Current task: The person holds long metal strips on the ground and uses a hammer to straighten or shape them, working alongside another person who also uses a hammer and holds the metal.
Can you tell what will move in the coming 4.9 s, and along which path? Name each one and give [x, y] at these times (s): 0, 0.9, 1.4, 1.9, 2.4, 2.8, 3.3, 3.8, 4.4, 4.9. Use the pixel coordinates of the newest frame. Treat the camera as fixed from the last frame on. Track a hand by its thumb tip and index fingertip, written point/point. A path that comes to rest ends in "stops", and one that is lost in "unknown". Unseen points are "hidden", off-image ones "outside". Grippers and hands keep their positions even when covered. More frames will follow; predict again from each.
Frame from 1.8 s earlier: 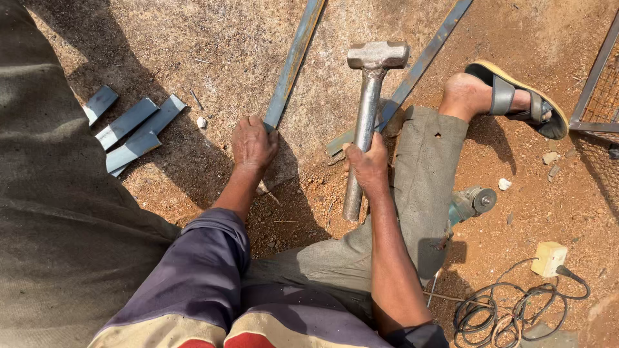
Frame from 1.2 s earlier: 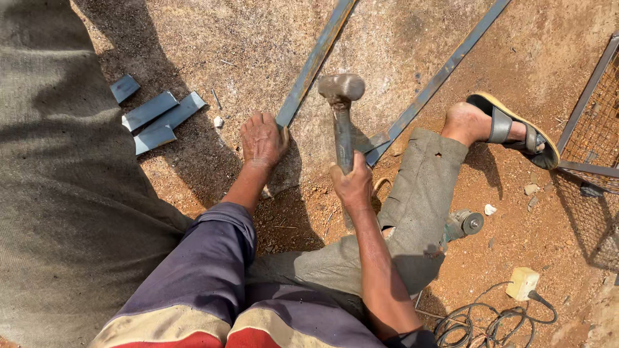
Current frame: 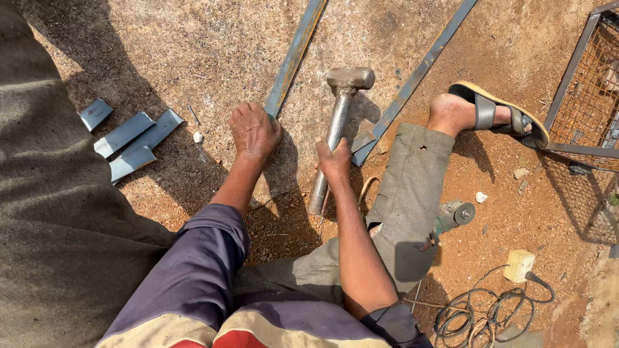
steel sledgehammer with metal handle: [337, 126] [353, 155] [353, 155] [353, 155] [353, 155] [353, 155] [353, 155] [345, 139] [354, 130] [348, 114]
long steel strip with yellow rust streaks: [298, 46] [362, 18] [354, 11] outside outside outside outside [311, 45] [283, 57] [282, 53]
left hand: [269, 120]/[256, 117] [304, 112]/[285, 106] [299, 140]/[281, 130] [433, 104]/[424, 114] [560, 62]/[524, 116] [530, 65]/[524, 104] [534, 56]/[524, 93] [272, 114]/[267, 117] [256, 126]/[239, 116] [259, 120]/[240, 115]
right hand: [317, 142]/[329, 140] [328, 140]/[312, 142] [300, 144]/[310, 144] [302, 140]/[311, 140] [303, 148]/[315, 143] [304, 144]/[323, 128] [307, 143]/[327, 130] [327, 131]/[308, 140] [318, 158]/[331, 157] [317, 147]/[332, 140]

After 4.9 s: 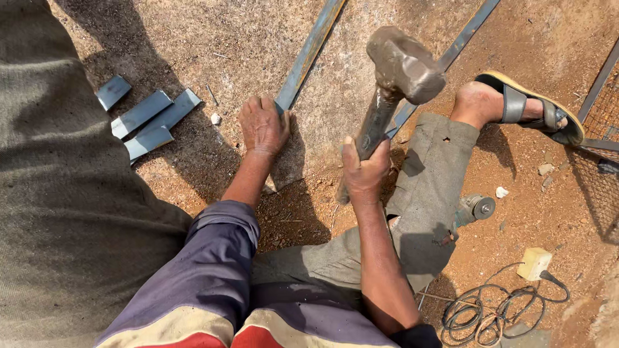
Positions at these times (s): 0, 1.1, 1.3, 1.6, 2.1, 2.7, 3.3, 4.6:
steel sledgehammer with metal handle: [379, 111] [365, 129] [367, 129] [369, 136] [367, 141] [360, 153] [340, 202] [359, 125]
long steel strip with yellow rust streaks: [312, 46] [325, 17] outside outside outside outside outside [323, 34]
left hand: [288, 115]/[269, 110] [285, 102]/[270, 91] [287, 97]/[272, 85] [297, 102]/[289, 91] [302, 116]/[287, 95] [490, 73]/[486, 93] [589, 60]/[577, 91] [291, 116]/[270, 105]
right hand: [345, 143]/[361, 135] [337, 136]/[344, 136] [336, 135]/[345, 133] [332, 134]/[349, 131] [327, 139]/[349, 134] [324, 144]/[347, 137] [320, 145]/[344, 130] [331, 142]/[354, 133]

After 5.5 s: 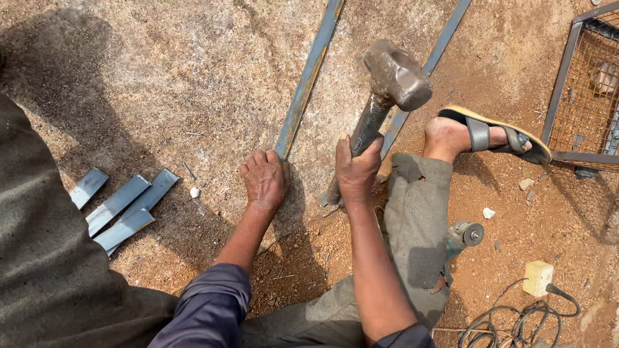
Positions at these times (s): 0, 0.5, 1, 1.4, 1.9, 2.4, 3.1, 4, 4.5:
steel sledgehammer with metal handle: [373, 116] [375, 76] [347, 166] [336, 172] [322, 191] [309, 213] [301, 232] [298, 237] [310, 215]
long steel strip with yellow rust streaks: [311, 72] [319, 66] [304, 62] [327, 79] [502, 88] [525, 93] [588, 108] [565, 107] [471, 109]
left hand: [282, 161]/[272, 165] [281, 170]/[271, 169] [270, 152]/[261, 146] [298, 172]/[282, 165] [468, 144]/[462, 158] [494, 144]/[484, 161] [535, 159]/[545, 154] [533, 143]/[529, 168] [460, 167]/[441, 180]
right hand: [344, 138]/[361, 135] [356, 94]/[377, 88] [337, 171]/[340, 171] [323, 174]/[329, 172] [324, 175]/[329, 169] [320, 170]/[330, 161] [314, 171]/[331, 159] [317, 167]/[323, 165] [321, 160]/[317, 162]

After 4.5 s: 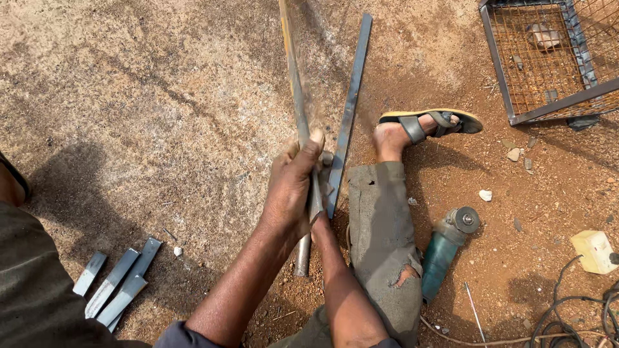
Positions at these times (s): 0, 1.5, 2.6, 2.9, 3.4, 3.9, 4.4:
steel sledgehammer with metal handle: [306, 242] [311, 193] [312, 270] [308, 276] [309, 283] stops
long steel strip with yellow rust streaks: [297, 95] [263, 132] [354, 88] [353, 81] [343, 79] [343, 82] [342, 74]
left hand: [314, 137]/[322, 154] [257, 214]/[245, 212] [344, 134]/[364, 139] [343, 125]/[381, 131] [323, 129]/[361, 139] [342, 124]/[357, 137] [349, 121]/[363, 133]
right hand: [293, 189]/[298, 194] [300, 201]/[321, 195] [350, 190]/[339, 172] [349, 187]/[336, 168] [346, 186]/[332, 167] [343, 184]/[328, 164] [340, 188]/[325, 167]

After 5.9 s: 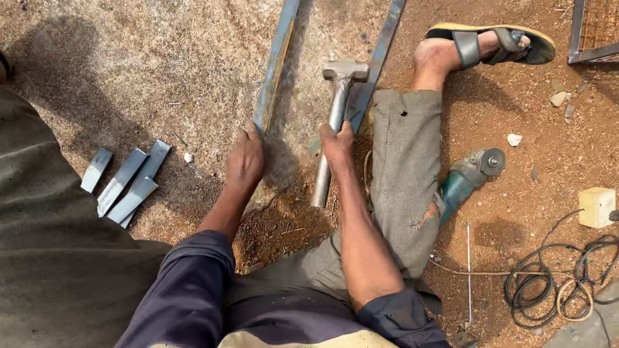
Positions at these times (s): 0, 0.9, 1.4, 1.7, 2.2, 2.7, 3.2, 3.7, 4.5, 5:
steel sledgehammer with metal handle: [335, 122] [322, 104] [354, 72] [339, 75] [331, 134] [361, 57] [352, 84] [351, 76] stops
long steel strip with yellow rust streaks: [277, 60] [285, 67] [288, 83] [295, 83] [294, 81] [282, 87] [277, 100] [277, 86] [400, 50] [443, 27]
left hand: [256, 138]/[248, 136] [268, 147]/[256, 149] [271, 168]/[256, 169] [278, 162]/[261, 160] [278, 154]/[270, 156] [286, 147]/[271, 120] [264, 162]/[247, 149] [258, 167]/[246, 169] [366, 13]/[391, 40] outside/[414, 11]
right hand: [322, 124]/[337, 122] [301, 125]/[321, 116] [326, 85]/[346, 78] [322, 82]/[336, 88] [317, 135]/[330, 141] [333, 65]/[354, 61] [341, 99]/[358, 86] [276, 174]/[284, 171] [468, 248]/[410, 175] [548, 259]/[456, 203]

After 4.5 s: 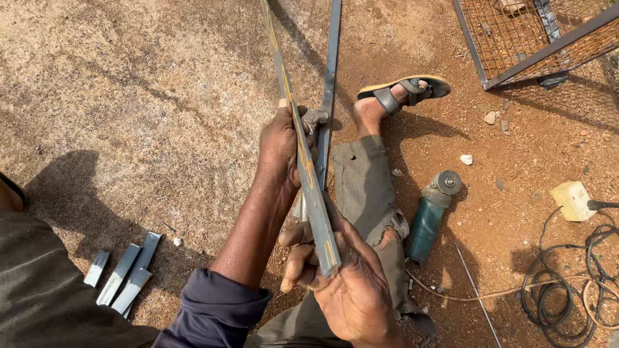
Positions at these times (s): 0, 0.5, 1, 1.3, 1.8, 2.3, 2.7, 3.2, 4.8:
steel sledgehammer with metal handle: [309, 145] [309, 145] [309, 145] [309, 145] [309, 145] [309, 145] [309, 145] [309, 145] [329, 128]
long steel strip with yellow rust streaks: [295, 121] [310, 104] [296, 109] [293, 116] [295, 134] [299, 143] [280, 160] [307, 219] hidden
left hand: [281, 102]/[307, 113] [291, 86]/[314, 93] [277, 94]/[304, 107] [270, 99]/[296, 111] [286, 130]/[315, 125] [285, 130]/[312, 145] [269, 147]/[285, 151] [320, 223]/[307, 227] unknown
right hand: [349, 235]/[312, 197] [381, 224]/[328, 204] [353, 242]/[306, 194] [340, 237]/[297, 208] [328, 251]/[309, 261] [335, 273]/[320, 299] [301, 295]/[282, 314] [319, 329]/outside [317, 157]/[334, 134]

